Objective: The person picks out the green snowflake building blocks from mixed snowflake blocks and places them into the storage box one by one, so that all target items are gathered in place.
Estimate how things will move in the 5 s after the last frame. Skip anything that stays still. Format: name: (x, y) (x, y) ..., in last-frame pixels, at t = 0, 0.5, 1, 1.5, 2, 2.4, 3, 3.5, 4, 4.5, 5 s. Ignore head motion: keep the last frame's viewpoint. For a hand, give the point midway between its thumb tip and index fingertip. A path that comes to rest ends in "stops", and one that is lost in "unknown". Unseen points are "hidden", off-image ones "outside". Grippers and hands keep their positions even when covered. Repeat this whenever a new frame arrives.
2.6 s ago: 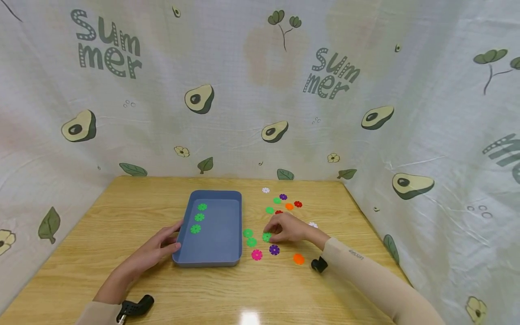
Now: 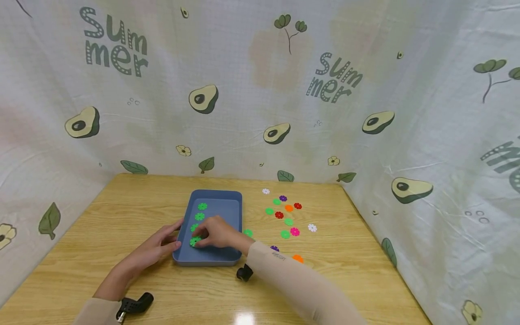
right hand: (191, 245) (190, 244) (189, 242) (189, 241) (189, 241) (190, 240) (202, 240) (243, 233) (250, 233) stops

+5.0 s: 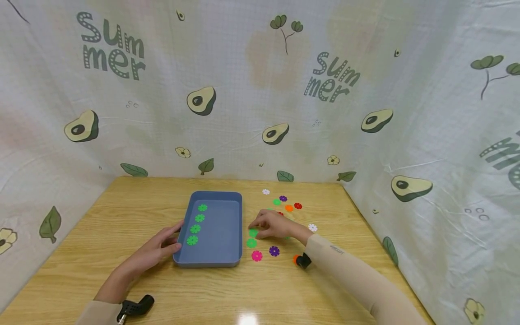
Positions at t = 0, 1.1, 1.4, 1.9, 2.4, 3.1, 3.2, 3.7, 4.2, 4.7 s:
green snowflake block: (253, 233) (256, 231) (254, 228) (240, 232) (221, 240) (199, 248) (198, 249) (191, 252) stops
right hand: (253, 236) (256, 235) (253, 232) (238, 237) (218, 246) (195, 253) (194, 254) (187, 257) stops

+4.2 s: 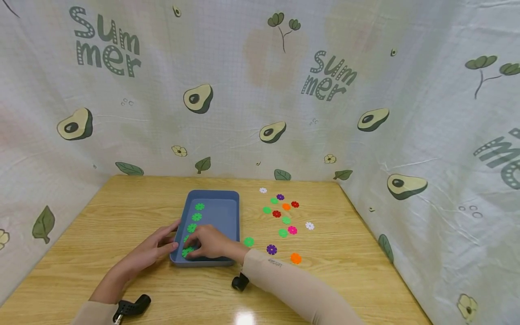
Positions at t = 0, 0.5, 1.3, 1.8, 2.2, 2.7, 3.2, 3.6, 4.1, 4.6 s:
right hand: (183, 258) (182, 257) (190, 254) (233, 242) (268, 236) (284, 234) stops

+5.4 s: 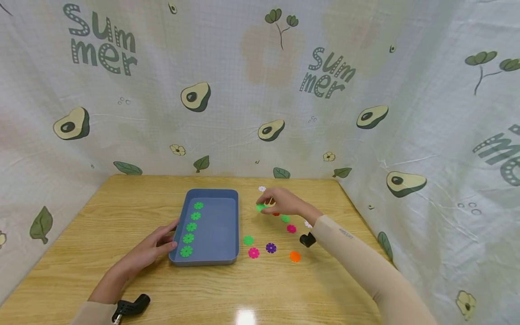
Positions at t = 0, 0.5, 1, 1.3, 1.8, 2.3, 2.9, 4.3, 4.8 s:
green snowflake block: (261, 207) (237, 202) (226, 201) (224, 203) stops
right hand: (260, 211) (235, 206) (224, 203) (221, 205) (220, 207) (219, 208) (218, 209) (252, 225) (251, 241)

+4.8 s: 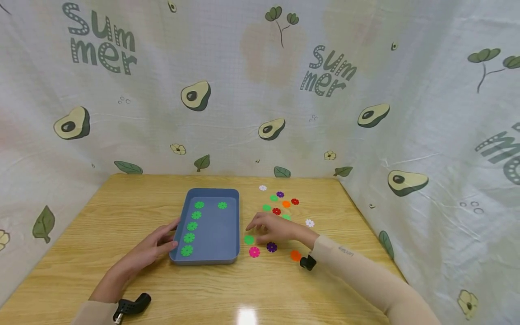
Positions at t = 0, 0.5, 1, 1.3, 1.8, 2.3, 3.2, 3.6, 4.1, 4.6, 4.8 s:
green snowflake block: (249, 239) (249, 239) (249, 240) (250, 239) (251, 237) (253, 231) (240, 209) (227, 207) (221, 210) stops
right hand: (251, 240) (247, 244) (248, 244) (248, 243) (249, 242) (253, 235) (238, 214) (226, 211) (218, 213) (218, 216) (218, 217)

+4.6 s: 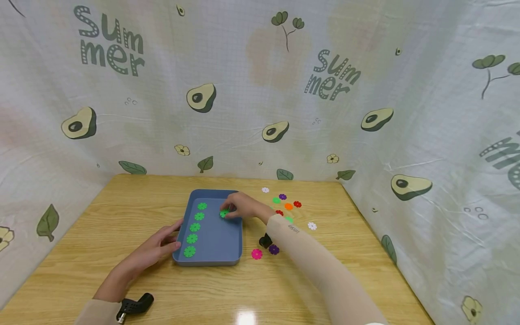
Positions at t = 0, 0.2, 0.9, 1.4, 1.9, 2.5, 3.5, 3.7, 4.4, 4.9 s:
right hand: (221, 217) (221, 218) (221, 219) (221, 220) (221, 219) (224, 216) (287, 223) stops

